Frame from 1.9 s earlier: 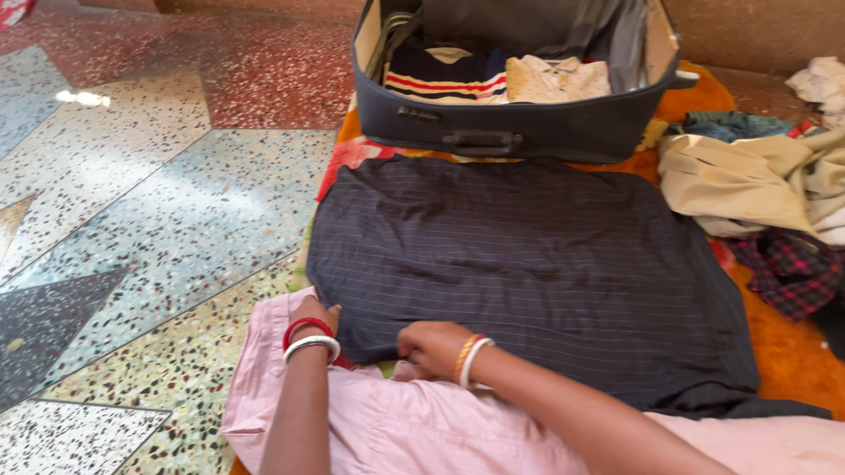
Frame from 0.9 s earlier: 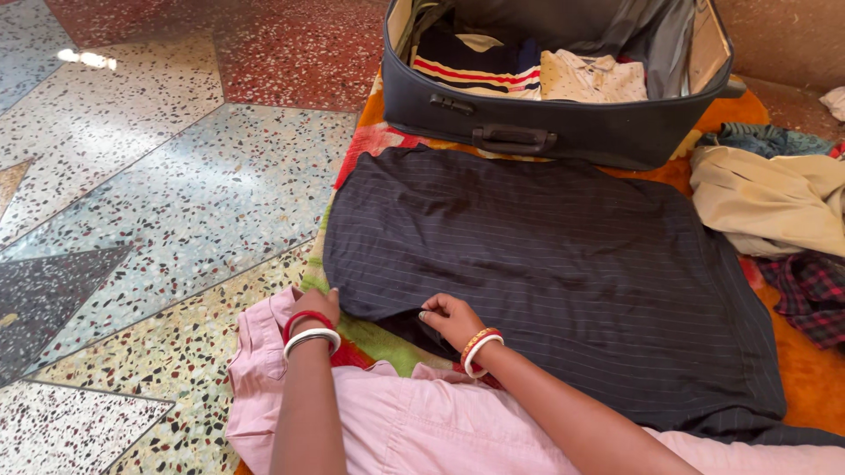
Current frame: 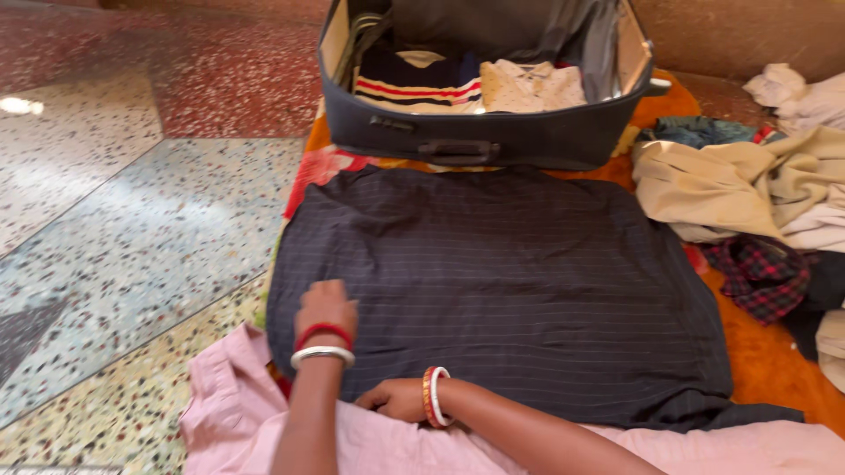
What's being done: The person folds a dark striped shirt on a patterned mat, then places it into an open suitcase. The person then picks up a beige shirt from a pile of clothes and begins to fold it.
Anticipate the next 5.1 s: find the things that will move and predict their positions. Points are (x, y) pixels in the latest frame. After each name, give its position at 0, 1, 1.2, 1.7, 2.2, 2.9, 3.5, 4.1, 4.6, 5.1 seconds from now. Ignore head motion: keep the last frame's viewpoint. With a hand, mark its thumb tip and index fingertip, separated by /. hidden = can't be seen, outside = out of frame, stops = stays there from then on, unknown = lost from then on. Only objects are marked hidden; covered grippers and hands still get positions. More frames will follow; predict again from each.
dark pinstriped shirt: (502, 290) (477, 271) (478, 263) (484, 262) (482, 271) (475, 260) (468, 270) (481, 251) stops
left hand: (351, 303)/(335, 291) (375, 202)/(366, 189) (405, 176)/(401, 162) (406, 213)/(408, 204) (402, 224)/(399, 200) (384, 187)/(381, 178) (376, 185)/(373, 171) (351, 161)/(346, 158) (441, 224)/(431, 198) (356, 188)/(345, 195)
right hand: (366, 421)/(349, 416) (575, 196)/(576, 196) (563, 175)/(563, 168) (549, 207)/(545, 205) (461, 168)/(460, 164) (692, 96)/(695, 89) (606, 202)/(607, 198) (567, 201)/(580, 175) (506, 228)/(515, 203) (508, 223)/(515, 201)

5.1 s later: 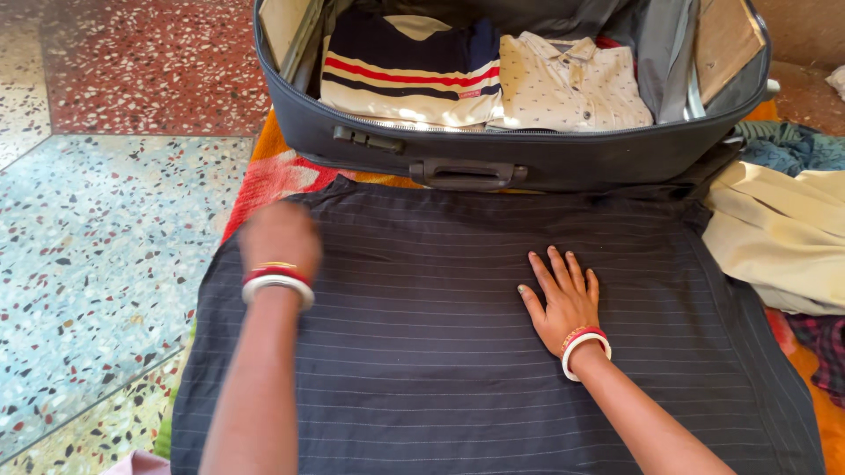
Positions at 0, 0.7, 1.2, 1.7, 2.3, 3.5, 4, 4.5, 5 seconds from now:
dark pinstriped shirt: (482, 336) (454, 328) (465, 334) (487, 340) (524, 329) (507, 336) (480, 349) (450, 357) (435, 380)
beige shirt: (786, 237) (786, 237) (786, 237) (840, 235) outside (820, 238) stops
left hand: (307, 226)/(292, 233) (384, 228)/(360, 197) (513, 273)/(497, 237) (511, 276)/(495, 240) (585, 292)/(569, 253) (585, 292)/(568, 253) (598, 347)/(581, 308) (573, 456)/(547, 401) outside/(571, 450)
right hand: (523, 289)/(533, 254) (514, 287)/(525, 254) (524, 289)/(524, 256) (732, 270)/(730, 243) (793, 255)/(783, 225) (672, 296)/(688, 266) (630, 340)/(660, 308) (692, 416)/(736, 403) (714, 472)/(715, 463)

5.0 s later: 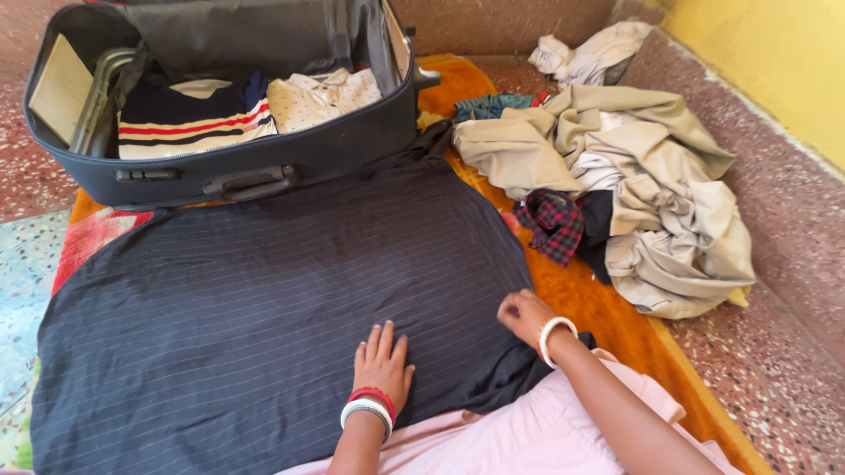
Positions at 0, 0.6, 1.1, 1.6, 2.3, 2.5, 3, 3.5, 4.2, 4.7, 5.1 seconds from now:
dark pinstriped shirt: (291, 323) (300, 329) (310, 311) (318, 303) (305, 289) (301, 282) (304, 285) (315, 286) (293, 292) (298, 284) (303, 285)
left hand: (412, 365)/(401, 335) (432, 419)/(416, 393) (375, 379)/(375, 371) (325, 375)/(324, 370) (297, 338)/(296, 333) (294, 333)/(292, 329) (287, 345)/(284, 332) (231, 379)/(231, 358) (145, 380)/(145, 369) (273, 350)/(253, 314) (209, 368)/(166, 348)
right hand: (503, 318)/(507, 314) (516, 384)/(507, 365) (512, 325)/(510, 319) (507, 350)/(504, 316) (499, 226)/(489, 228) (474, 216)/(458, 200) (519, 282)/(519, 274) (423, 320)/(421, 304) (345, 309)/(352, 304) (316, 348)/(317, 312) (320, 362)/(323, 321)

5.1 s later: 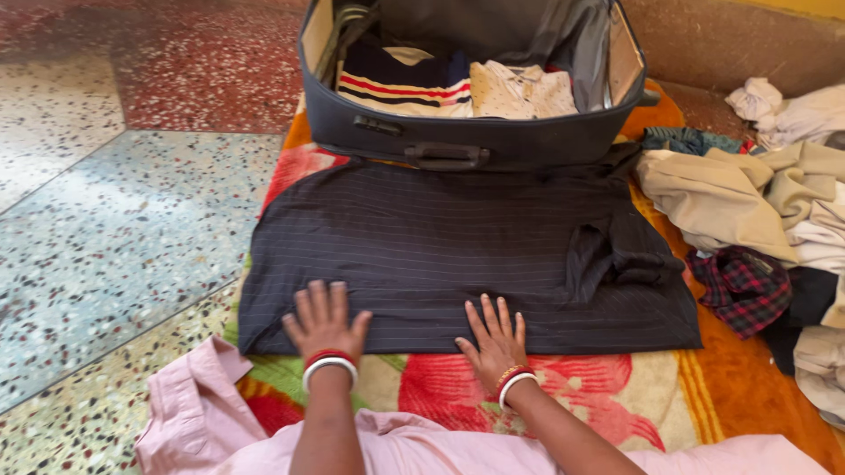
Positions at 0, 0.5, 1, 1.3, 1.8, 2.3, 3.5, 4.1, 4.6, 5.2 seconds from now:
dark pinstriped shirt: (462, 264) (459, 268) (451, 271) (459, 276) (472, 272) (485, 310) (458, 311) (503, 308) (522, 303) (539, 312)
left hand: (366, 313)/(336, 283) (451, 351)/(443, 307) (444, 357)/(435, 309) (388, 345)/(404, 312) (326, 337)/(350, 309) (301, 397)/(334, 351) (509, 387)/(512, 339) (610, 323)/(572, 314) (653, 298)/(658, 279) (685, 106)/(686, 83)
right hand: (460, 340)/(470, 303) (469, 344)/(481, 305) (617, 337)/(633, 307) (671, 366)/(644, 323) (684, 336)/(656, 312) (713, 385)/(675, 364) (691, 346)/(688, 335) (685, 338)/(660, 307) (674, 329)/(657, 300) (645, 292)/(660, 276)

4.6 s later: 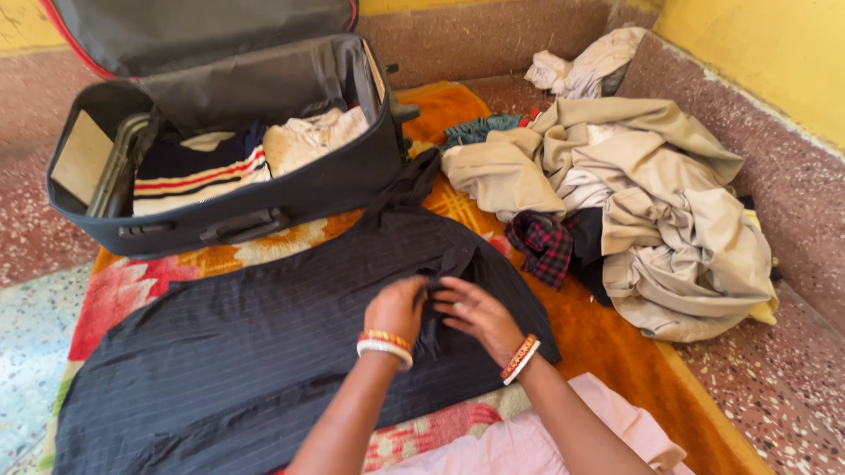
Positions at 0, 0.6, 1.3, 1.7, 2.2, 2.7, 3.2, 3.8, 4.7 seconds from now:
dark pinstriped shirt: (310, 343) (307, 349) (317, 360) (322, 362) (301, 369) (310, 362) stops
left hand: (422, 293)/(422, 275) (308, 141)/(297, 124) (171, 441)/(195, 416) (203, 429)/(185, 432) (152, 429)/(147, 432) (141, 459)/(127, 464) (283, 414)/(273, 394) (396, 316)/(394, 308) (415, 387)/(402, 347)
right hand: (464, 311)/(452, 289) (442, 285)/(454, 264) (436, 379)/(432, 358) (396, 406)/(395, 386) (380, 403)/(380, 398) (400, 407)/(399, 401) (474, 346)/(477, 344) (506, 338)/(507, 332) (460, 367)/(457, 358)

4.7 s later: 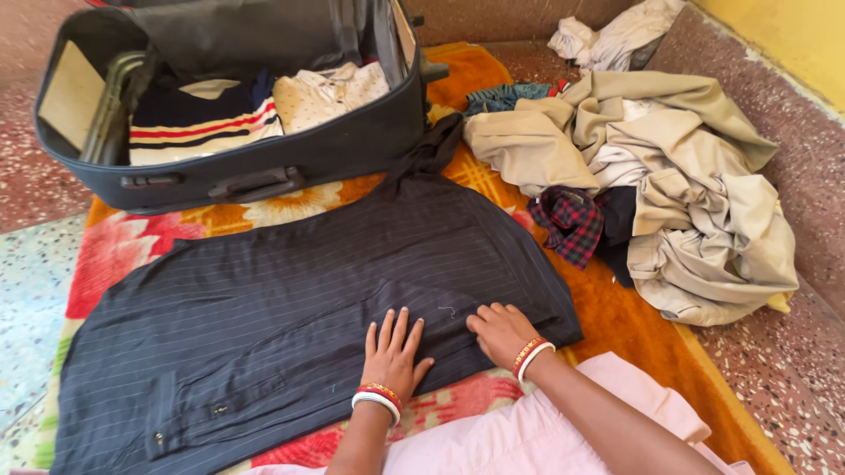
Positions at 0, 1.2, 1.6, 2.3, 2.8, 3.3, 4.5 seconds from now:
dark pinstriped shirt: (323, 323) (329, 323) (316, 315) (331, 296) (338, 317) (337, 346) (332, 346)
left hand: (432, 357)/(420, 317) (267, 355)/(244, 331) (270, 279)/(253, 266) (293, 227)/(290, 221) (292, 269)/(291, 267) (296, 321)/(301, 315) (154, 361)/(159, 359)
right hand: (479, 339)/(476, 331) (413, 325)/(411, 293) (435, 221)/(435, 218) (439, 166)/(440, 162) (502, 207)/(503, 201) (523, 262)/(525, 257) (408, 300)/(400, 298)

